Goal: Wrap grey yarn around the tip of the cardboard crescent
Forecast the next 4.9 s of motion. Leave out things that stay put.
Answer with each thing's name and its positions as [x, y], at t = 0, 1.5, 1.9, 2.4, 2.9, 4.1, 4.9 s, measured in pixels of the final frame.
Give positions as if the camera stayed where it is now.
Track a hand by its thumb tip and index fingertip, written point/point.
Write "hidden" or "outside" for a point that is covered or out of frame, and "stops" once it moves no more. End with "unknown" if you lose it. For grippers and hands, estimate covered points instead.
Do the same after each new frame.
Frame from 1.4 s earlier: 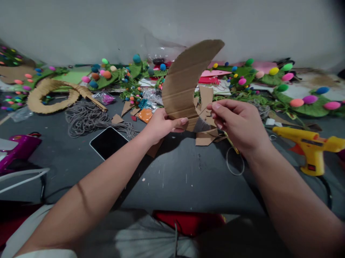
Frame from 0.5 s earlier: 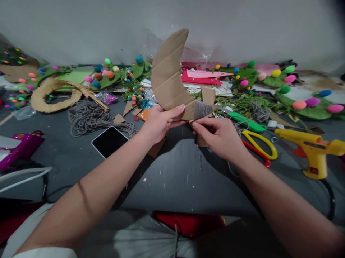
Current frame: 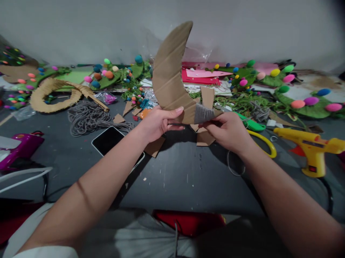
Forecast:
cardboard crescent: [168, 85] [187, 101] [185, 96] [185, 95] [168, 82] [164, 78] [183, 87]
grey yarn strand: [202, 117] [203, 130] [204, 127] [204, 127] [199, 113] [200, 112] [204, 117]
left hand: [184, 110]/[186, 107] [193, 126]/[191, 123] [193, 123]/[190, 122] [193, 123]/[190, 120] [186, 108]/[184, 106] [186, 105]/[185, 105] [194, 117]/[190, 115]
right hand: [204, 125]/[199, 130] [204, 124]/[205, 127] [206, 119]/[206, 123] [206, 118]/[206, 122] [194, 127]/[190, 131] [194, 128]/[191, 134] [215, 108]/[207, 107]

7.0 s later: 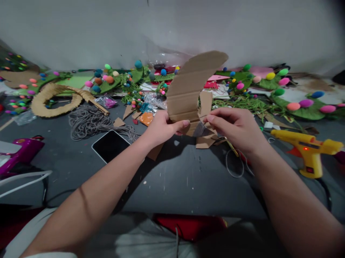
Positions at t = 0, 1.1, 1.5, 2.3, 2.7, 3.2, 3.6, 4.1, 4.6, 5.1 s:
cardboard crescent: [183, 97] [170, 83] [162, 82] [162, 88] [163, 90] [177, 95] [193, 108] [182, 97] [178, 88] [177, 82]
grey yarn strand: [201, 127] [199, 117] [200, 114] [199, 113] [199, 113] [205, 130] [205, 142] [201, 125] [200, 124] [204, 119]
left hand: [192, 123]/[188, 121] [187, 112]/[185, 111] [186, 108]/[184, 110] [181, 105]/[183, 108] [181, 105]/[183, 107] [187, 118]/[187, 115] [197, 135]/[192, 135] [192, 119]/[189, 119] [190, 115]/[187, 115] [192, 119]/[188, 116]
right hand: [206, 117]/[204, 123] [193, 127]/[189, 134] [193, 126]/[194, 138] [194, 126]/[190, 131] [195, 127]/[194, 135] [202, 131]/[194, 130] [207, 121]/[205, 127] [203, 121]/[198, 117] [201, 123]/[198, 123] [209, 117]/[205, 116]

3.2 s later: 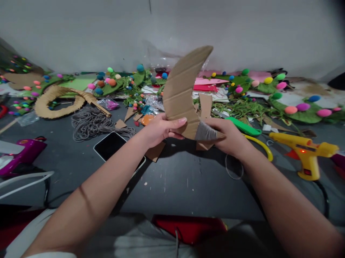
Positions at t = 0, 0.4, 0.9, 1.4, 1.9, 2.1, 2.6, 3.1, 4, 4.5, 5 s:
cardboard crescent: [178, 99] [193, 111] [182, 101] [179, 92] [178, 86] [176, 84] [164, 80] [162, 85] [190, 109] [187, 100] [187, 96]
grey yarn strand: [205, 133] [205, 144] [201, 128] [200, 127] [204, 122] [203, 122] [202, 116] [200, 115] [203, 138] [201, 130] [204, 129]
left hand: [187, 121]/[188, 118] [197, 137]/[193, 137] [192, 122]/[189, 121] [190, 118]/[188, 118] [192, 122]/[188, 119] [192, 119]/[188, 117] [187, 110]/[185, 110] [183, 107]/[182, 108] [196, 132]/[193, 131] [194, 125]/[191, 124] [195, 125]/[192, 122]
right hand: [202, 133]/[195, 132] [206, 124]/[205, 130] [203, 123]/[198, 120] [201, 126]/[198, 125] [209, 120]/[205, 119] [204, 123]/[201, 122] [193, 127]/[192, 135] [197, 128]/[195, 136] [203, 127]/[206, 133] [204, 124]/[207, 131] [206, 120]/[208, 129]

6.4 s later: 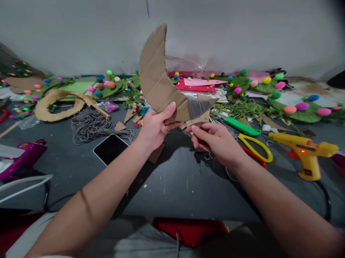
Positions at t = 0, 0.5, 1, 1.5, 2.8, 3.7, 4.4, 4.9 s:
cardboard crescent: [156, 86] [185, 106] [185, 104] [181, 92] [185, 103] [168, 85] [154, 83] [186, 105]
grey yarn strand: [197, 113] [204, 145] [198, 137] [196, 127] [205, 145] [197, 120] [196, 109] [197, 121]
left hand: [177, 104]/[178, 106] [188, 128]/[188, 128] [191, 129]/[187, 130] [190, 119]/[185, 122] [190, 128]/[191, 126] [186, 110]/[183, 113] [175, 100]/[178, 105] [189, 129]/[190, 129]
right hand: [191, 126]/[186, 133] [198, 132]/[205, 141] [203, 125]/[205, 136] [193, 127]/[193, 136] [201, 129]/[209, 137] [194, 128]/[191, 137] [189, 129]/[190, 139] unknown

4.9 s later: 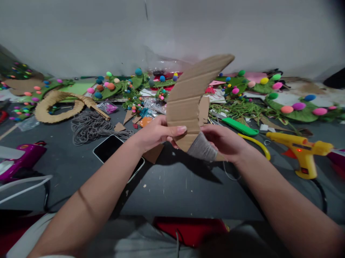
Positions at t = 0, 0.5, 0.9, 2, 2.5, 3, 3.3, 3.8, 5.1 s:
cardboard crescent: [184, 106] [183, 100] [176, 85] [170, 91] [188, 113] [185, 110] [182, 105] [172, 90] [147, 84]
grey yarn strand: [196, 121] [197, 133] [196, 122] [203, 125] [199, 151] [196, 143] [194, 138] [199, 122] [186, 100]
left hand: [188, 129]/[188, 129] [191, 124]/[187, 125] [188, 115]/[183, 117] [184, 115]/[184, 112] [191, 138]/[188, 137] [188, 133]/[185, 136] [189, 128]/[185, 129] [187, 115]/[185, 116] [163, 95]/[168, 97]

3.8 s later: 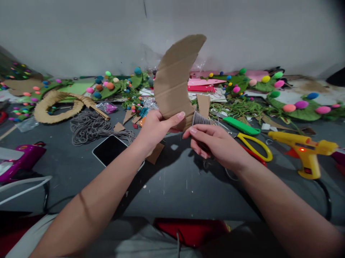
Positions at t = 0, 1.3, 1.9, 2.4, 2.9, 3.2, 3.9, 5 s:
cardboard crescent: [171, 89] [146, 83] [157, 90] [180, 104] [188, 107] [188, 107] [179, 101] hidden
grey yarn strand: [199, 121] [186, 99] [192, 106] [196, 133] [192, 144] [192, 143] [194, 131] [186, 122]
left hand: [187, 114]/[185, 116] [162, 94]/[168, 97] [171, 102]/[176, 104] [186, 119]/[181, 101] [190, 131]/[184, 96] [190, 133]/[183, 96] [192, 127]/[187, 117] unknown
right hand: [188, 129]/[185, 139] [190, 127]/[189, 138] [189, 129]/[191, 137] [194, 126]/[199, 135] [201, 127]/[207, 136] [201, 129]/[206, 135] [194, 127]/[194, 137] [199, 145]/[208, 155]

